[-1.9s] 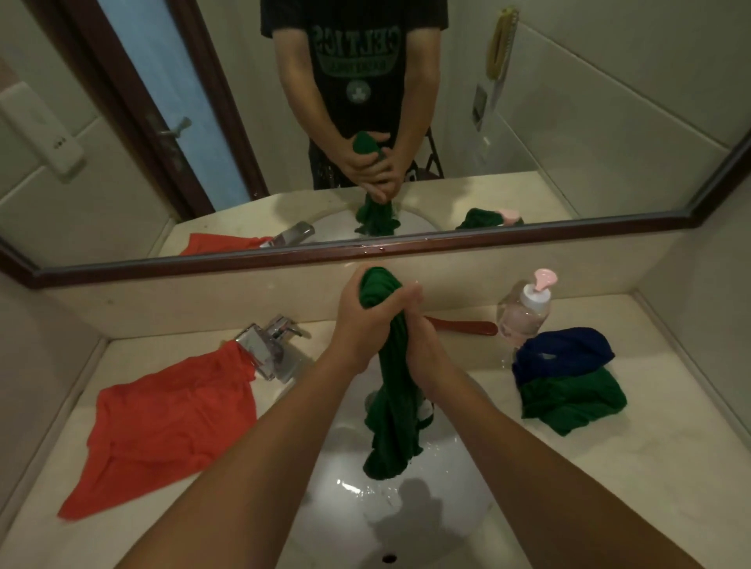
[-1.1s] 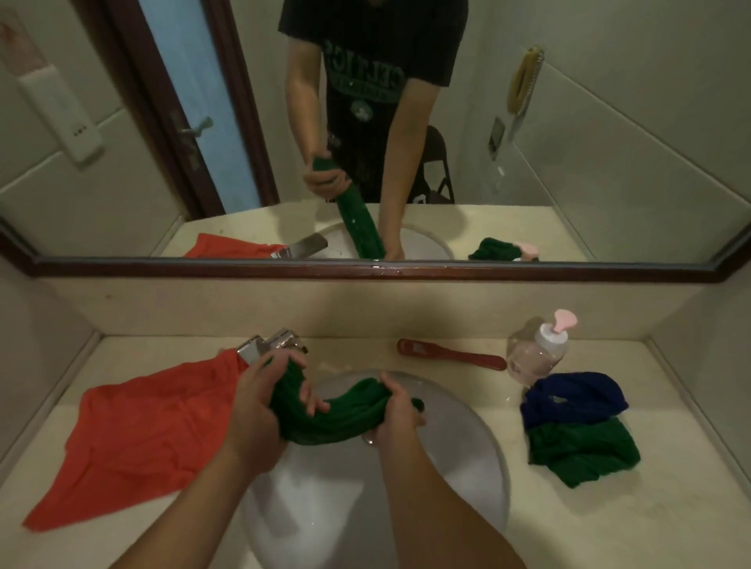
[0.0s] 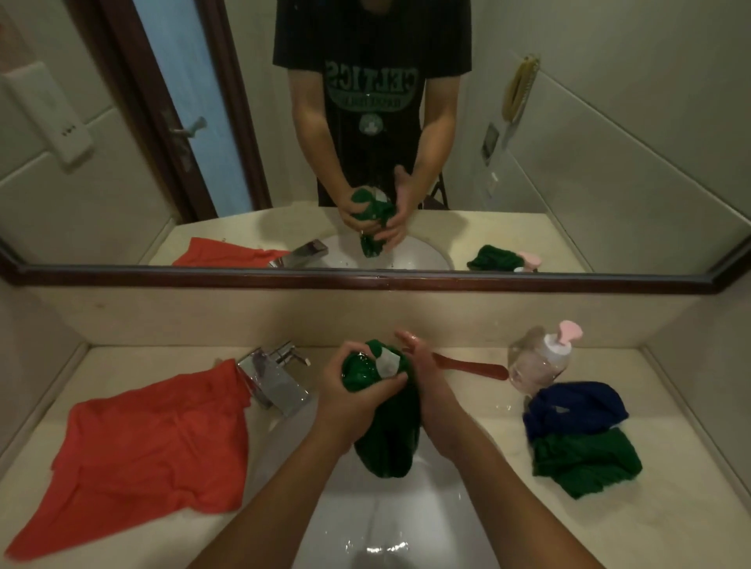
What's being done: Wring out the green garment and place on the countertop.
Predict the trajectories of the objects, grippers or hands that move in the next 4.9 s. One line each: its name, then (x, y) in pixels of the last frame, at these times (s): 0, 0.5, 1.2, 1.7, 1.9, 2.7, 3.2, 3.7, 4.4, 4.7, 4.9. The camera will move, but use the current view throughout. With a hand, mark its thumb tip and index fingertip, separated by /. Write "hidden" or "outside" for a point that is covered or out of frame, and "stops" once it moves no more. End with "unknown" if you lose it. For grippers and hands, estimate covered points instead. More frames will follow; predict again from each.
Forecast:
green garment with white tag: (386, 408) (398, 453) (418, 479) (411, 461) (398, 432) (401, 454) (404, 447) (398, 432) (408, 437) (404, 453) (419, 455)
left hand: (398, 378)/(377, 358) (406, 409)/(397, 413) (412, 420)/(410, 419) (420, 421)/(406, 417) (402, 417)/(391, 414) (392, 398)/(383, 373) (416, 398)/(404, 400) (394, 393)/(381, 392) (395, 420)/(383, 391) (388, 414)/(383, 374) (410, 413)/(409, 400)
right hand: (392, 360)/(388, 342) (394, 504)/(409, 421) (423, 505)/(398, 478) (415, 514)/(418, 449) (417, 480)/(411, 417) (413, 479)/(377, 478) (404, 493)/(407, 432) (392, 473)/(405, 444) (406, 486)/(402, 455) (426, 494)/(382, 487) (432, 469)/(387, 488)

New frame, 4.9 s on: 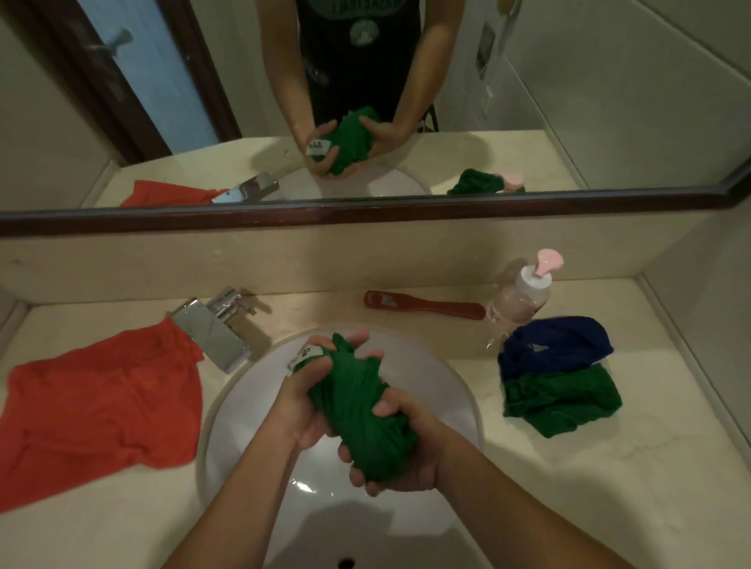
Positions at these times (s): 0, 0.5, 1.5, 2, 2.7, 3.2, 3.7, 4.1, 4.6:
green garment with white tag: (358, 408) (343, 385) (353, 399) (345, 433) (335, 398) (341, 368) (350, 407) (373, 404) (344, 396)
left hand: (343, 363)/(352, 348) (355, 351)/(334, 344) (346, 346)/(337, 336) (342, 411)/(327, 367) (346, 348)/(327, 354) (346, 314)/(328, 328) (347, 319)/(345, 342) (361, 367)/(351, 308) (362, 340)/(335, 338)
right hand: (368, 424)/(327, 442) (340, 430)/(359, 362) (333, 357)/(341, 397) (336, 390)/(318, 443) (325, 442)/(340, 380) (329, 402)/(348, 369) (354, 357)/(349, 394) (375, 364)/(333, 419) (338, 418)/(330, 393)

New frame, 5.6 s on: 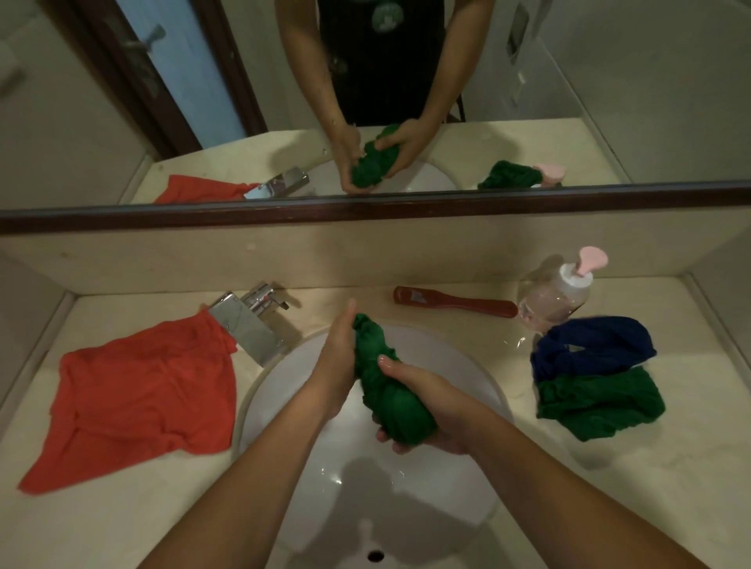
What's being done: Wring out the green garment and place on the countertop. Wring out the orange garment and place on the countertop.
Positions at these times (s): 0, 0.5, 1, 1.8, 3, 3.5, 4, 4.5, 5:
green garment with white tag: (385, 385) (392, 393) (372, 376) (369, 377) (637, 456) (635, 441) (636, 464) stops
orange garment: (141, 397) (141, 397) (141, 397) (141, 397) (141, 397) (141, 397) (141, 397) (141, 397) (124, 392)
left hand: (361, 308)/(374, 324) (383, 352)/(389, 312) (390, 323)/(365, 323) (371, 341)/(374, 329) (616, 416)/(568, 417) (612, 419)/(562, 411) (584, 383)/(549, 369) (336, 402)/(327, 396) (150, 445)/(149, 432)

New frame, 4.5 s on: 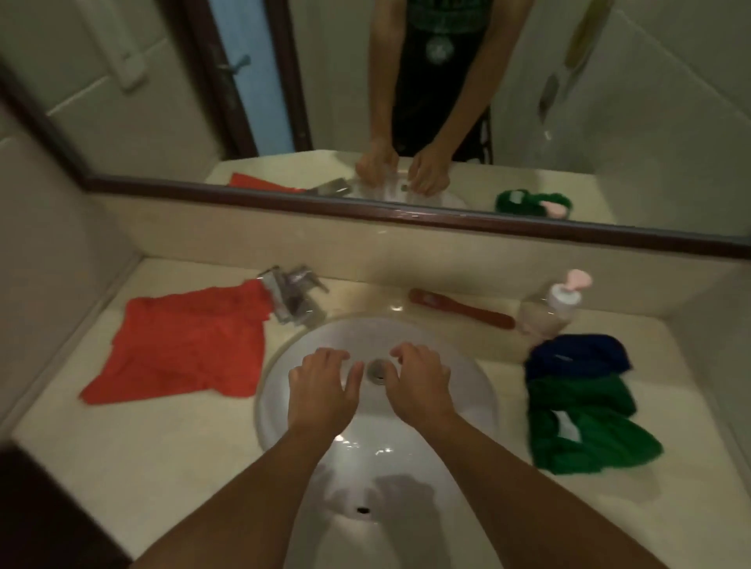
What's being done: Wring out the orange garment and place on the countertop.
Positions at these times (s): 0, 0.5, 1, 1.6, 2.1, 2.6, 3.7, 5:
orange garment: (188, 344) (211, 342) (209, 340) (222, 353) (211, 350) (212, 351) (196, 350) (397, 348)
left hand: (349, 362)/(340, 360) (187, 381)/(185, 374) (176, 355)/(182, 358) (166, 336)/(140, 324) (165, 316)/(163, 323) (195, 310)/(203, 317) (138, 268)/(119, 296) (362, 280)/(371, 293)
right hand: (380, 358)/(384, 350) (201, 364)/(217, 354) (195, 366)/(212, 369) (245, 333)/(258, 332) (211, 338)/(203, 339) (228, 337)/(222, 334) (192, 299)/(189, 296) (429, 285)/(432, 288)

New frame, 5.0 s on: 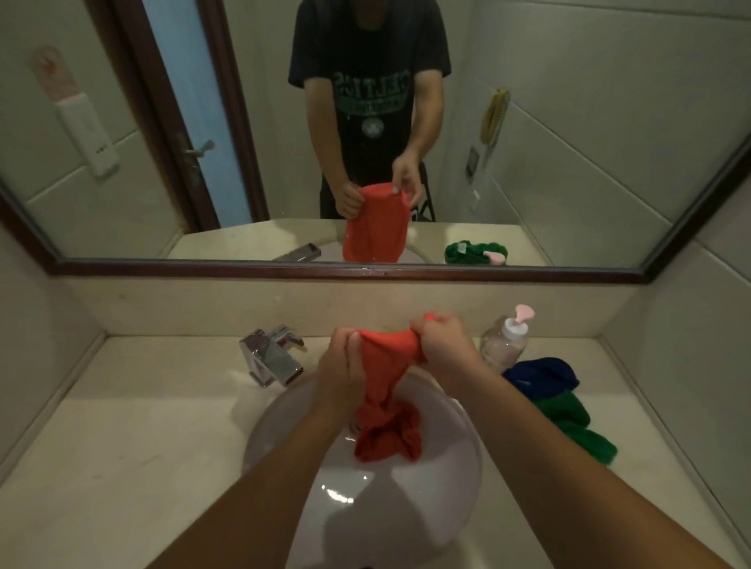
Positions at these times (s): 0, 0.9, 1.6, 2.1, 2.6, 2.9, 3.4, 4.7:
orange garment: (385, 393) (360, 370) (367, 333) (365, 360) (367, 366) (364, 376) (374, 352) (367, 348)
left hand: (355, 332)/(362, 342) (324, 319)/(325, 329) (356, 232)/(364, 230) (381, 282)/(382, 283) (357, 271)/(364, 297) (356, 290)/(371, 313) (359, 286)/(383, 300) (395, 320)/(377, 292)
right hand: (412, 330)/(416, 332) (365, 294)/(364, 307) (377, 233)/(369, 255) (371, 246)/(375, 267) (352, 327)/(362, 323) (358, 303)/(367, 311) (396, 310)/(389, 312) (385, 298)/(350, 314)

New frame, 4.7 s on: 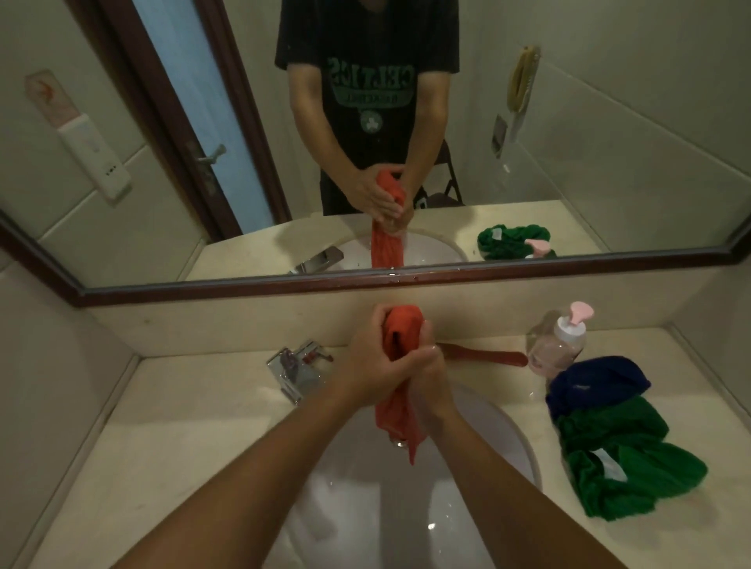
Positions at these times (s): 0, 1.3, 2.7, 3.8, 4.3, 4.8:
orange garment: (401, 375) (341, 411) (413, 410) (412, 436) (401, 430) (428, 432)
left hand: (433, 345)/(408, 309) (307, 378)/(290, 397) (401, 361)/(394, 366) (410, 383)/(409, 390) (385, 400)/(380, 399) (409, 392)/(412, 377)
right hand: (418, 317)/(379, 335) (392, 367)/(414, 385) (408, 473)/(416, 388) (405, 466)/(405, 456) (412, 451)/(408, 414) (428, 460)/(403, 461)

